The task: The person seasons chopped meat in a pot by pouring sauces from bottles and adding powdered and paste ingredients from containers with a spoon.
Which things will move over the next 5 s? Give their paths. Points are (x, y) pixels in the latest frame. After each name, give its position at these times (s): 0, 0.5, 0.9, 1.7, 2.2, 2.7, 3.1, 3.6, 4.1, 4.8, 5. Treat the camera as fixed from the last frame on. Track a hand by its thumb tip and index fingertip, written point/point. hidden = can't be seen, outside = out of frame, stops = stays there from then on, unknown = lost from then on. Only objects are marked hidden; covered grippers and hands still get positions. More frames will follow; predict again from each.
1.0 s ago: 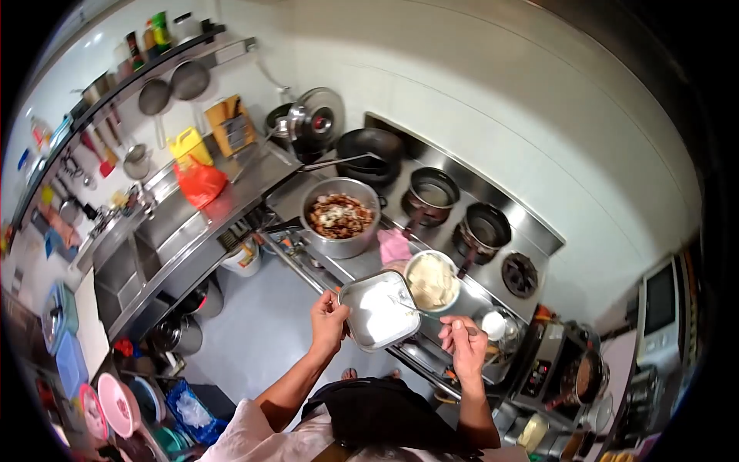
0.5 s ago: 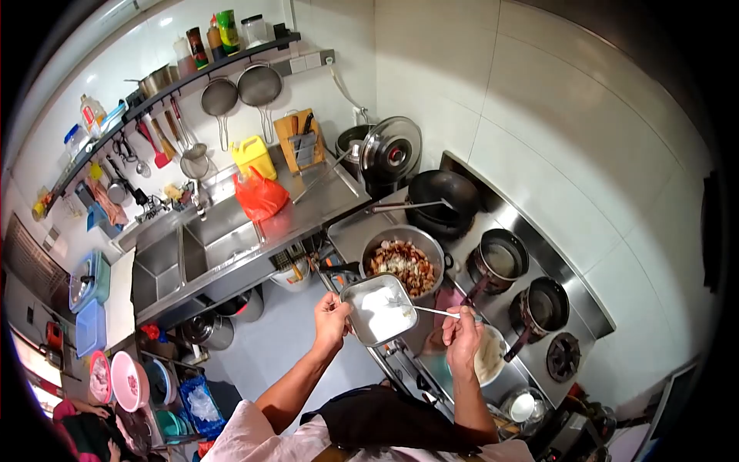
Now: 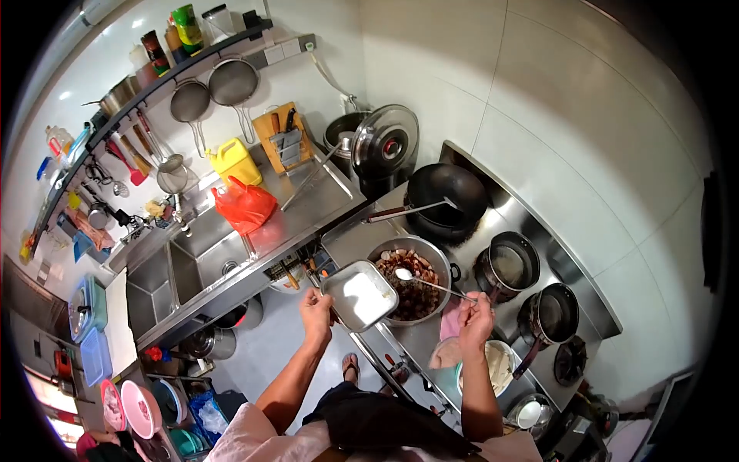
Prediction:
square metal container of white powder: (360, 296) (323, 282) (340, 280) (363, 280) (336, 278) (316, 288) (318, 299) (395, 349) outside hidden outside
long metal seasoning spoon: (435, 286) (418, 261) (427, 266) (409, 288) (432, 294) (423, 281) (398, 287) (390, 371) outside outside outside
left hand: (330, 296)/(321, 300) (296, 281)/(289, 285) (314, 277)/(306, 280) (336, 277)/(327, 281) (310, 280)/(304, 283) (289, 290)/(283, 295) (293, 298)/(286, 300) (368, 337)/(359, 337) outside outside outside
right hand: (485, 295)/(471, 297) (446, 273)/(438, 273) (472, 284)/(456, 284) (457, 292)/(441, 295) (469, 300)/(456, 301) (443, 295)/(441, 289) (441, 309)/(428, 305) (372, 389)/(377, 385) outside unknown

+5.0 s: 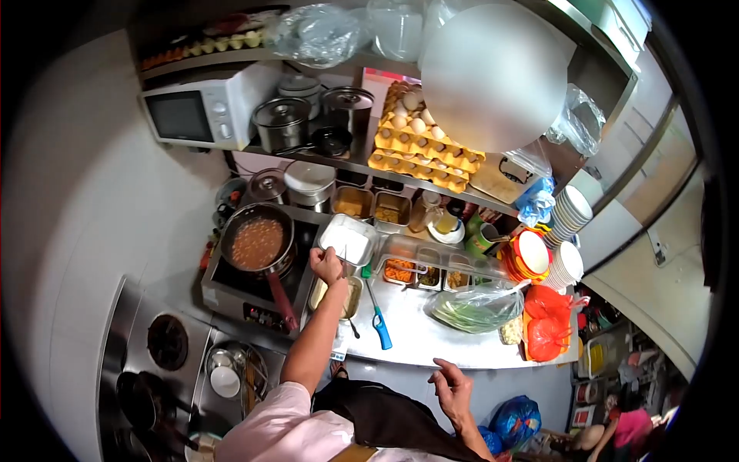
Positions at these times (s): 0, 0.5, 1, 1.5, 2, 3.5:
long metal seasoning spoon: (344, 255) (350, 250) (357, 254) (360, 251) (360, 251) hidden
left hand: (329, 248)/(325, 254) (337, 244)/(333, 248) (343, 248)/(338, 249) (337, 283)/(334, 281) (323, 303)/(328, 306) outside
right hand: (436, 374)/(436, 362) (442, 358)/(443, 350) (447, 340)/(445, 331) (449, 332)/(444, 326) (437, 337)/(430, 332) (261, 294)/(260, 305)

